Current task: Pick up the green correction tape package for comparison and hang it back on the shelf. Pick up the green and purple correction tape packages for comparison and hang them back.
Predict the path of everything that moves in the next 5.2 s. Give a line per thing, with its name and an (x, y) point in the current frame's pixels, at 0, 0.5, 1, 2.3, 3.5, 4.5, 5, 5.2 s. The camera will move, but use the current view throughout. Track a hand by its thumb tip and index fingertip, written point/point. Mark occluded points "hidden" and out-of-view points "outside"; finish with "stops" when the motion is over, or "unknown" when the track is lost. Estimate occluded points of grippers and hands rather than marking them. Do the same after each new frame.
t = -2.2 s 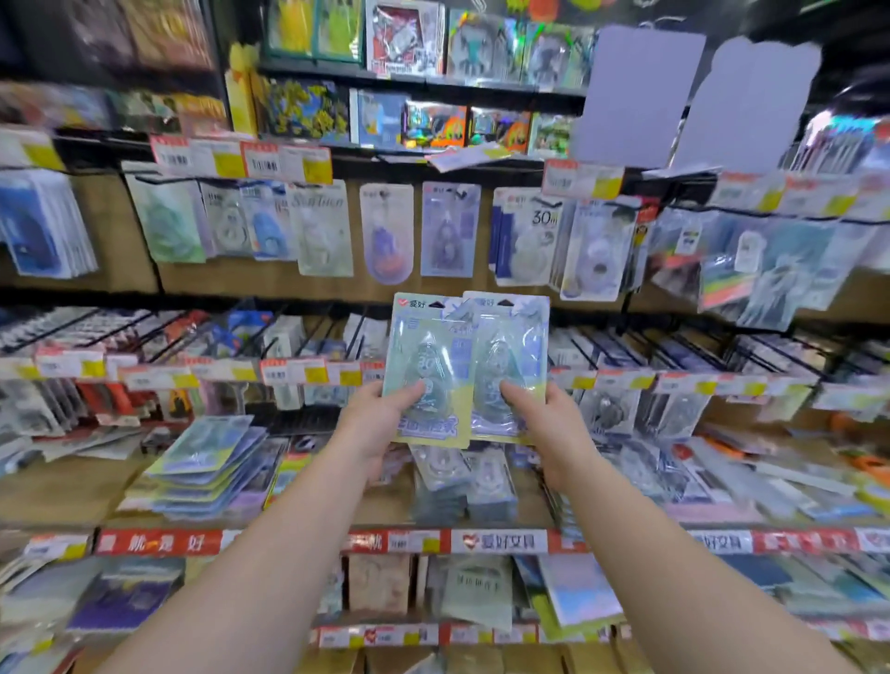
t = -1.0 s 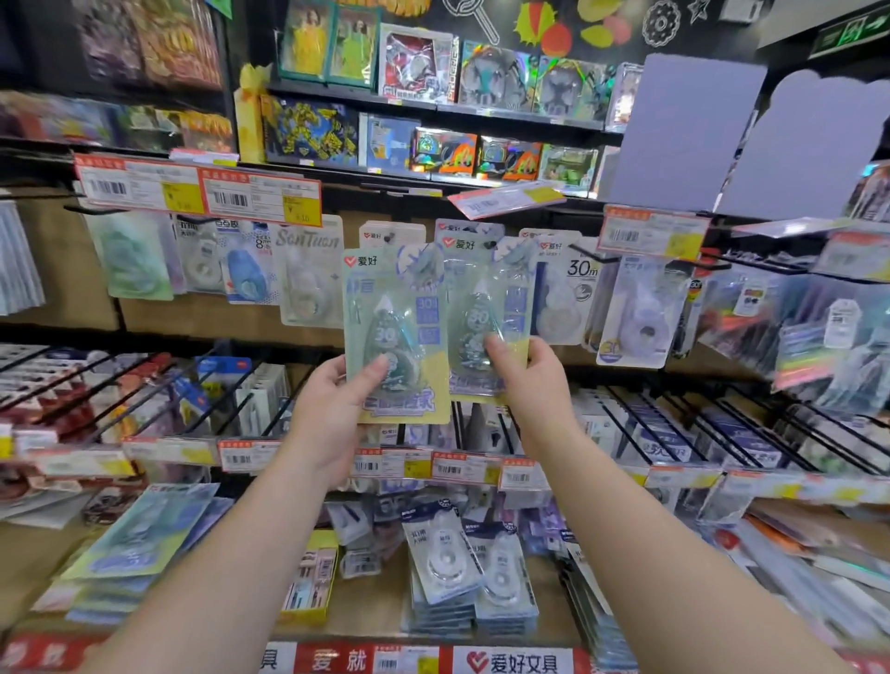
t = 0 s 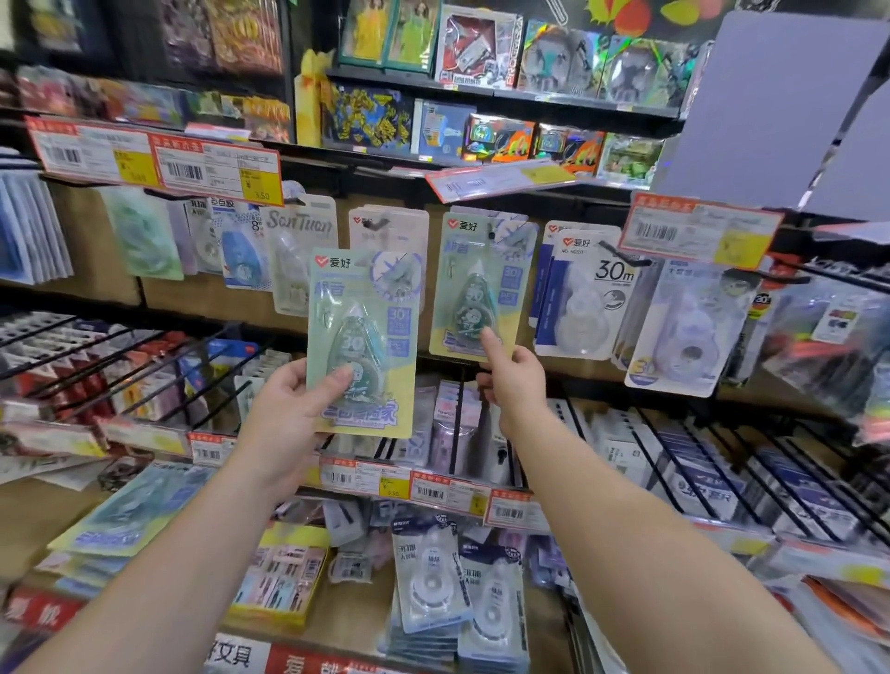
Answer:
green correction tape package: (363, 342) (362, 336) (366, 339) (470, 322) (482, 279) (474, 283) stops
left hand: (350, 370)/(345, 357) (349, 364)/(342, 352) (358, 365)/(350, 355) (456, 353)/(433, 349) (461, 317)/(443, 332) (426, 404)/(402, 384) (292, 444)/(274, 404) (185, 504)/(167, 459)
right hand: (485, 329)/(485, 344) (481, 311)/(498, 330) (462, 351)/(478, 368) (485, 371)/(484, 394) (485, 329)/(493, 355) (438, 403)/(470, 378) (309, 452)/(354, 411) (223, 503)/(269, 453)

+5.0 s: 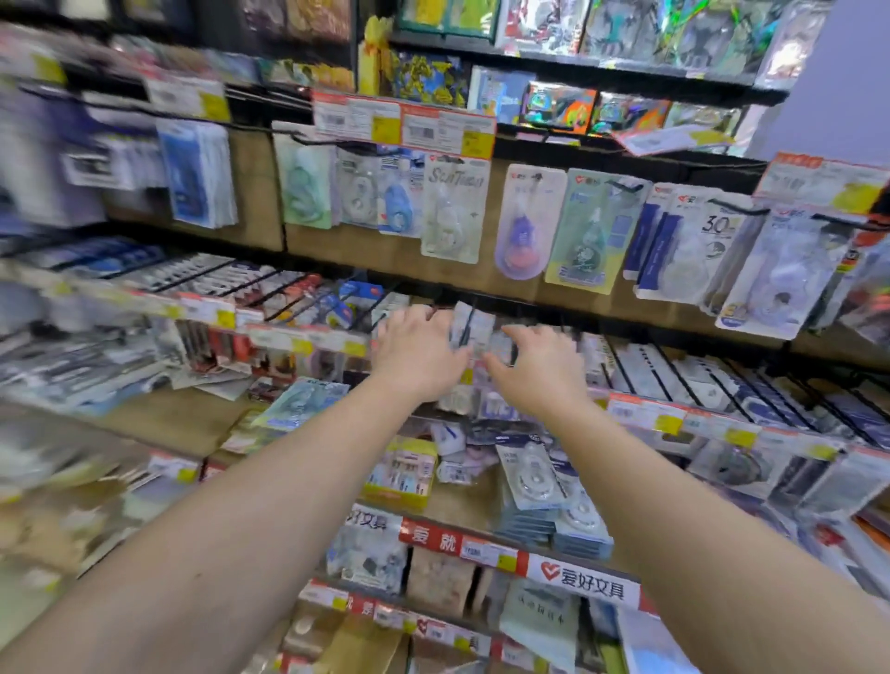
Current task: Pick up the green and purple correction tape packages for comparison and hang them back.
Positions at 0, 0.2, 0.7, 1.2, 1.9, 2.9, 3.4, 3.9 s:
green correction tape package: (302, 403) (302, 403) (302, 403) (301, 403) (277, 399) (278, 396) (374, 454) (505, 472)
purple correction tape package: hidden hidden hidden hidden (321, 419) (330, 412) (446, 481) (601, 509)
left hand: (471, 343)/(446, 318) (404, 376)/(379, 349) (284, 413)/(253, 393) (287, 397)/(262, 393) (272, 401)/(264, 401) (273, 400)/(261, 396) (364, 467)/(354, 461) (496, 491)/(492, 479)
right hand: (483, 350)/(505, 327) (434, 376)/(451, 350) (347, 414)/(366, 393) (320, 410)/(342, 410) (332, 419)/(346, 421) (313, 419)/(315, 420) (435, 498)/(440, 493) (586, 535)/(591, 523)

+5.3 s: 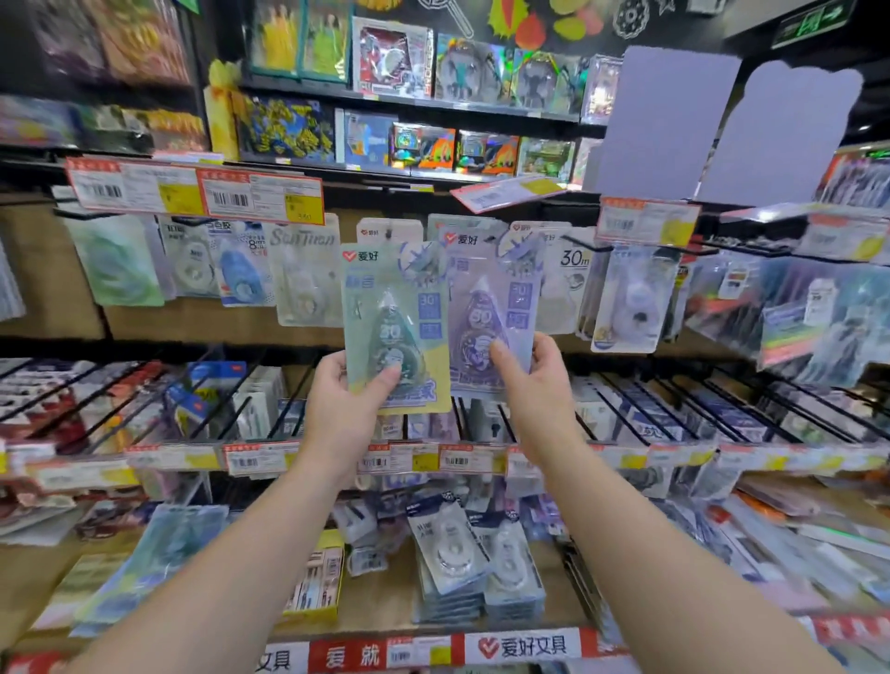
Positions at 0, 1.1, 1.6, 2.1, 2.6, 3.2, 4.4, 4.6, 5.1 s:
green correction tape package: (396, 328) (392, 329) (394, 322) (393, 320) (414, 322) (484, 311) (470, 289) stops
purple correction tape package: (488, 317) (483, 296) (474, 286) (472, 282) (477, 277) hidden hidden hidden hidden
left hand: (395, 362)/(371, 352) (396, 365)/(371, 351) (397, 359)/(372, 344) (397, 355)/(372, 341) (419, 358)/(394, 342) (480, 341)/(450, 325) (457, 330)/(427, 343) stops
right hand: (493, 339)/(502, 329) (493, 344)/(488, 364) (489, 329)/(484, 355) (486, 325)/(481, 344) (481, 336)/(474, 354) (505, 342)/(503, 371) (484, 332)/(503, 360) stops

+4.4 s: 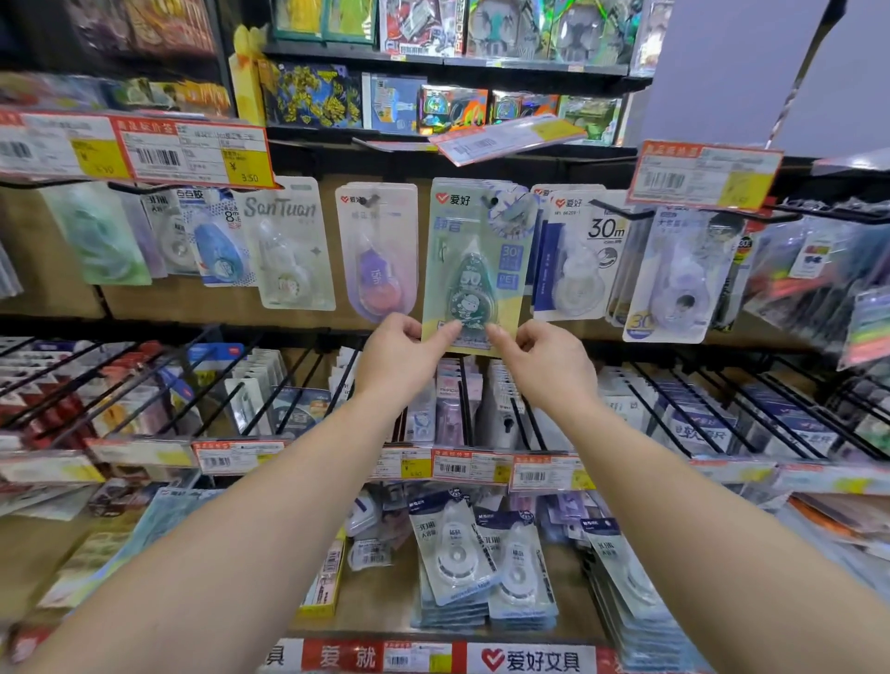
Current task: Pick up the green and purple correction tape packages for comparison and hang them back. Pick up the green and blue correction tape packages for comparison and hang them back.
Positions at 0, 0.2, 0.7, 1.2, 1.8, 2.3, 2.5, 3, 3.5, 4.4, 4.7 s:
green correction tape package: (160, 525) (160, 525) (160, 525) (160, 525) (160, 525) (160, 525) (160, 525) (160, 525) (166, 534) (109, 540) (119, 537)
blue correction tape package: hidden hidden hidden hidden hidden hidden hidden hidden (137, 599) (168, 543) (173, 541)
left hand: (457, 316)/(425, 330) (458, 313)/(425, 326) (458, 311)/(424, 327) (447, 364)/(407, 344) (379, 436)/(351, 394) (225, 573)/(203, 517) (135, 592)/(110, 538) (82, 562)/(69, 531) (140, 533)/(129, 537) (108, 549)/(107, 547) (115, 541)/(108, 539)
right hand: (490, 318)/(514, 351) (488, 317)/(511, 349) (487, 313)/(510, 345) (486, 348)/(520, 326) (405, 435)/(443, 398) (260, 556)/(310, 490) (199, 594)/(251, 522) (129, 561)/(180, 520) (189, 556)/(214, 567) (137, 555)/(187, 556) (144, 555)/(192, 546)

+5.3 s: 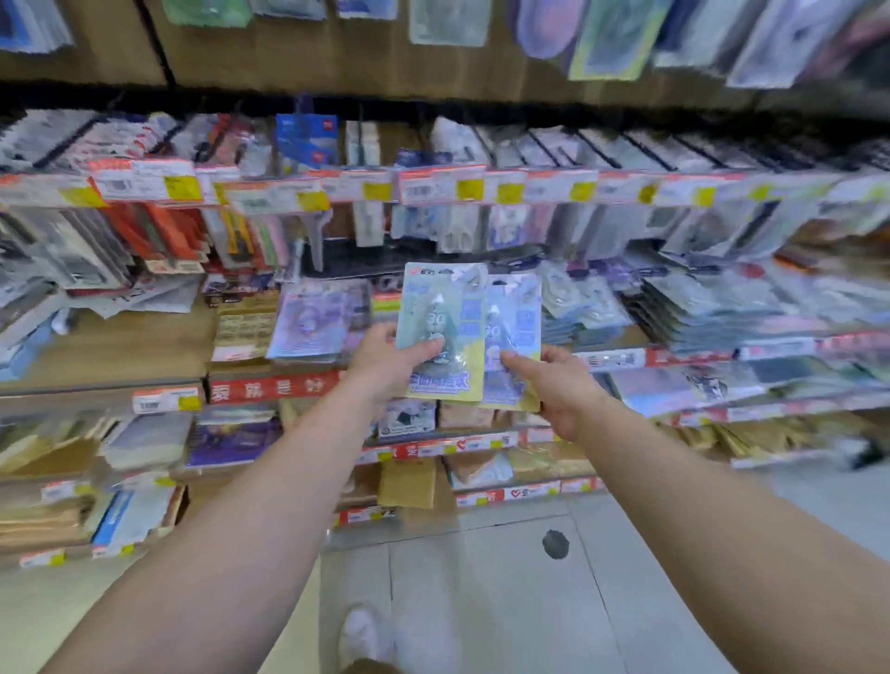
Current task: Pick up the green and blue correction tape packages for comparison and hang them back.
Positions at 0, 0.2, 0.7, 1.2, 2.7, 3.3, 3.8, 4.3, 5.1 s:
green correction tape package: (441, 332) (516, 340) (675, 259) (692, 94) (602, 16) (639, 7) (631, 12) (615, 16) (593, 21)
blue correction tape package: (509, 341) (614, 356) (806, 282) (827, 111) outside outside outside outside outside
left hand: (444, 338)/(419, 334) (525, 355)/(490, 334) (678, 274)/(653, 265) (696, 109)/(648, 99) (595, 52)/(546, 48) (621, 53)/(584, 42) (607, 60)/(575, 46) (591, 63)/(554, 52) (571, 65)/(532, 53)
right hand: (491, 347)/(504, 354) (610, 366)/(619, 373) (779, 300)/(770, 307) (802, 133)/(790, 138) (696, 28)/(689, 24) (704, 31)/(701, 25) (692, 34)/(691, 35) (682, 28)/(657, 45) (652, 19)/(628, 57)

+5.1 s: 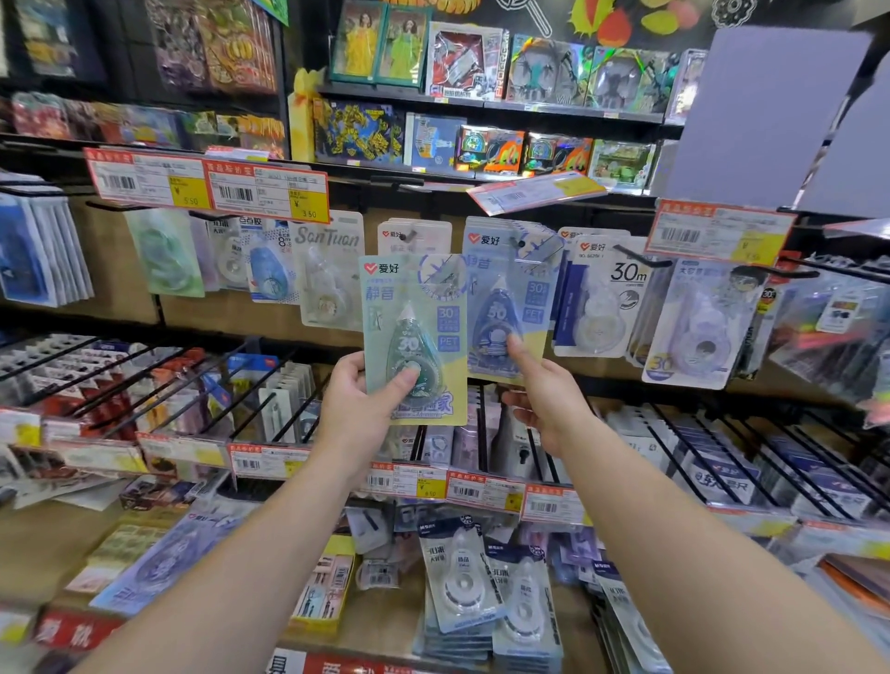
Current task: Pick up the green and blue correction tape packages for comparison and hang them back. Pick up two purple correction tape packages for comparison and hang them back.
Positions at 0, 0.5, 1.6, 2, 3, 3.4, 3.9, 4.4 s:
green correction tape package: (413, 341) (442, 341) (508, 318) (507, 307) (503, 317) hidden hidden hidden
left hand: (413, 367)/(386, 350) (442, 374)/(417, 355) (490, 366)/(471, 376) (490, 356)/(456, 360) (213, 499)/(164, 479) (83, 588)/(46, 569) (144, 560)/(123, 556) (164, 553)/(149, 570)
right hand: (511, 331)/(505, 354) (520, 352)/(510, 376) (521, 377)/(539, 411) (517, 364)/(540, 402) (239, 511)/(266, 455) (180, 591)/(200, 552) (197, 581)/(221, 567) (208, 580)/(203, 580)

